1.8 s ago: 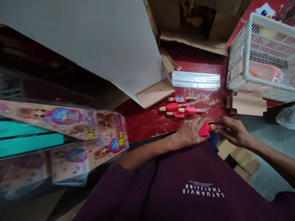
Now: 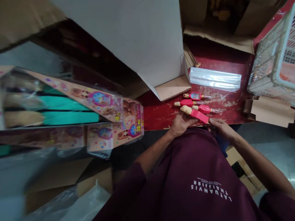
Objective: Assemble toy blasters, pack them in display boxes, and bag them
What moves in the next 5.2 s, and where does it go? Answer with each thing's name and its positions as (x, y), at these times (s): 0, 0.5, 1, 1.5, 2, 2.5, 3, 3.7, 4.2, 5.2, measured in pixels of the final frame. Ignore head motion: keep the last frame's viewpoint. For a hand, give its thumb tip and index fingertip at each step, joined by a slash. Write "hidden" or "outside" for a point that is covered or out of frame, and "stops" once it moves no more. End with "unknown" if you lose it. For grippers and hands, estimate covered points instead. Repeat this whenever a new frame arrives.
red toy blaster: (198, 115) (154, 83) (154, 85) (151, 80) (148, 77) (143, 78) (138, 78) (140, 76) (141, 77) (144, 77)
red toy blaster: (204, 109) (203, 108) (215, 95) (189, 87) (156, 82) (156, 86) (147, 86) (147, 84) stops
red toy blaster: (195, 96) (195, 96) (195, 96) hidden hidden hidden (189, 94) (190, 87) (163, 90) (153, 93)
left hand: (197, 116)/(195, 106) (158, 84)/(150, 81) (157, 86)/(152, 83) (152, 81)/(142, 70) (147, 80)/(145, 71) (142, 81)/(145, 73) (147, 84)/(142, 71) (148, 86)/(143, 74) (149, 87)/(148, 77) (150, 87)/(148, 78)
right hand: (209, 119)/(208, 126) (208, 112)/(206, 106) (215, 100)/(219, 88) (188, 90)/(189, 84) (157, 86)/(157, 82) (155, 91)/(156, 88) (188, 92)/(189, 92) (193, 87)/(192, 79) (168, 94)/(167, 90) (161, 97)/(159, 95)

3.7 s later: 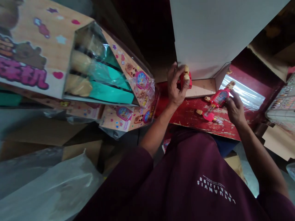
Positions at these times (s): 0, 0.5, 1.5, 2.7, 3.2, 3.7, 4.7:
red toy blaster: (221, 97) (198, 92) (187, 92) stops
red toy blaster: (213, 103) hidden hidden (216, 105) (218, 78) (216, 74) (211, 79)
left hand: (187, 83)/(185, 69) (186, 84)/(187, 73) (186, 83)/(186, 74) (209, 120)/(211, 111) (208, 122)/(209, 113) stops
right hand: (225, 98)/(225, 89) (200, 97)/(199, 91) (189, 95)/(186, 92) (216, 110)/(221, 99) (211, 82)/(223, 77) (208, 78)/(217, 74) (212, 92)/(217, 83)

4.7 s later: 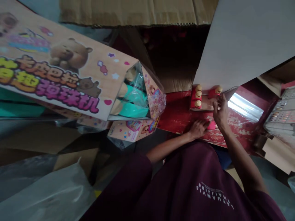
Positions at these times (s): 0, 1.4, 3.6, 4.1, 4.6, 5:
red toy blaster: (211, 125) (215, 102) hidden hidden (206, 100) (206, 100)
yellow toy blaster: hidden hidden hidden hidden (241, 123) (232, 128)
yellow toy blaster: hidden hidden hidden hidden (241, 108) (230, 111)
yellow toy blaster: hidden hidden hidden hidden (241, 113) (234, 116)
left hand: (209, 130)/(210, 122) (209, 119)/(210, 109) (259, 57)/(254, 52) (263, 73)/(261, 68) (238, 125)/(241, 120) (226, 128)/(233, 123)
right hand: (216, 104)/(220, 96) (215, 105)/(215, 98) (267, 121)/(269, 117) (271, 121)/(273, 119) unknown

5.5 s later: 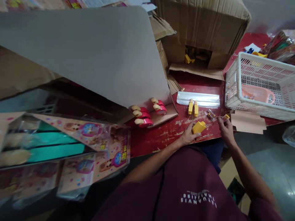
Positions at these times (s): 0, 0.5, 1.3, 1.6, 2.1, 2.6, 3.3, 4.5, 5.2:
yellow toy blaster: (199, 128) (201, 136) (198, 137) (197, 140) (197, 151) (196, 155) (196, 154) (199, 145) (195, 148)
clear candy tube: (225, 118) (216, 135) (220, 133) (210, 140) (211, 151) (210, 155) (208, 155) (209, 144) (209, 149)
left hand: (201, 134)/(199, 125) (206, 142)/(206, 136) (202, 143)/(202, 136) (202, 147)/(201, 139) (202, 158)/(198, 154) (201, 162)/(198, 156) (200, 160)/(198, 155) (195, 146)/(197, 141) (194, 147)/(196, 141)
right hand: (219, 118)/(219, 119) (214, 138)/(213, 132) (215, 137)/(215, 134) (210, 145)/(208, 139) (211, 155)/(206, 149) (209, 158)/(205, 154) (208, 158)/(205, 155) (208, 148)/(204, 141) (214, 136)/(215, 126)

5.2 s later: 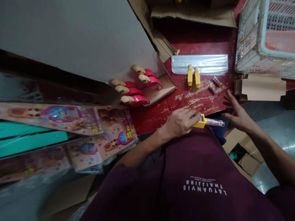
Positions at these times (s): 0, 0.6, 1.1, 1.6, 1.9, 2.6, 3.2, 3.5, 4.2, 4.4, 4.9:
yellow toy blaster: (199, 122) (180, 108) (131, 75) (136, 78) (134, 77) (139, 77) (135, 79) stops
yellow toy blaster: (190, 76) (190, 76) (190, 76) (190, 76) (190, 76) (190, 76) (192, 76) (194, 85) (198, 116) (199, 119) (203, 125)
clear candy tube: (215, 123) (196, 113) hidden hidden hidden hidden hidden hidden hidden hidden hidden
clear candy tube: (212, 89) (212, 89) (212, 89) (212, 89) (212, 89) (212, 89) (213, 93) (212, 99) (211, 115) (211, 119) (214, 126)
left hand: (197, 122)/(200, 115) (173, 109)/(164, 92) (134, 77)/(127, 64) (136, 81)/(134, 71) (135, 82)/(134, 71) (135, 73)/(143, 72) (190, 78)/(196, 75) (193, 84)/(194, 83) (202, 120)/(201, 113) (202, 124)/(202, 118) (206, 130)/(204, 124)
right hand: (222, 108)/(222, 96) (195, 115)/(192, 106) (185, 104)/(185, 98) (173, 93)/(172, 88) (171, 89)/(170, 83) (180, 88)/(177, 83) (211, 97)/(214, 88) (211, 101)/(211, 99) (211, 119)/(208, 112) (212, 122)/(209, 116) (216, 130)/(211, 124)

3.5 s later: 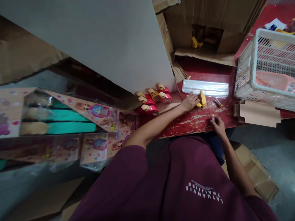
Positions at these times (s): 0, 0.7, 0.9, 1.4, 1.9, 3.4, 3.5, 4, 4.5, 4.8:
yellow toy blaster: (198, 104) (199, 130) (199, 133) (202, 139) (197, 142) (156, 103) (159, 102) (160, 104) (157, 102) (163, 107)
clear candy tube: (213, 118) (210, 131) (210, 134) (212, 141) (207, 143) hidden hidden hidden hidden hidden
left hand: (197, 103)/(198, 103) (201, 134)/(202, 128) (202, 138)/(202, 133) (204, 144)/(203, 139) (201, 145)/(198, 143) (159, 105)/(155, 104) (160, 104)/(159, 102) (160, 106)/(159, 104) (159, 103)/(156, 100) (163, 109)/(163, 107)
right hand: (212, 119)/(212, 118) (210, 134)/(207, 128) (211, 138)/(208, 131) (213, 145)/(209, 139) (207, 146)/(206, 142) (196, 121)/(197, 114) (198, 123)/(199, 117) (201, 124)/(202, 119) stops

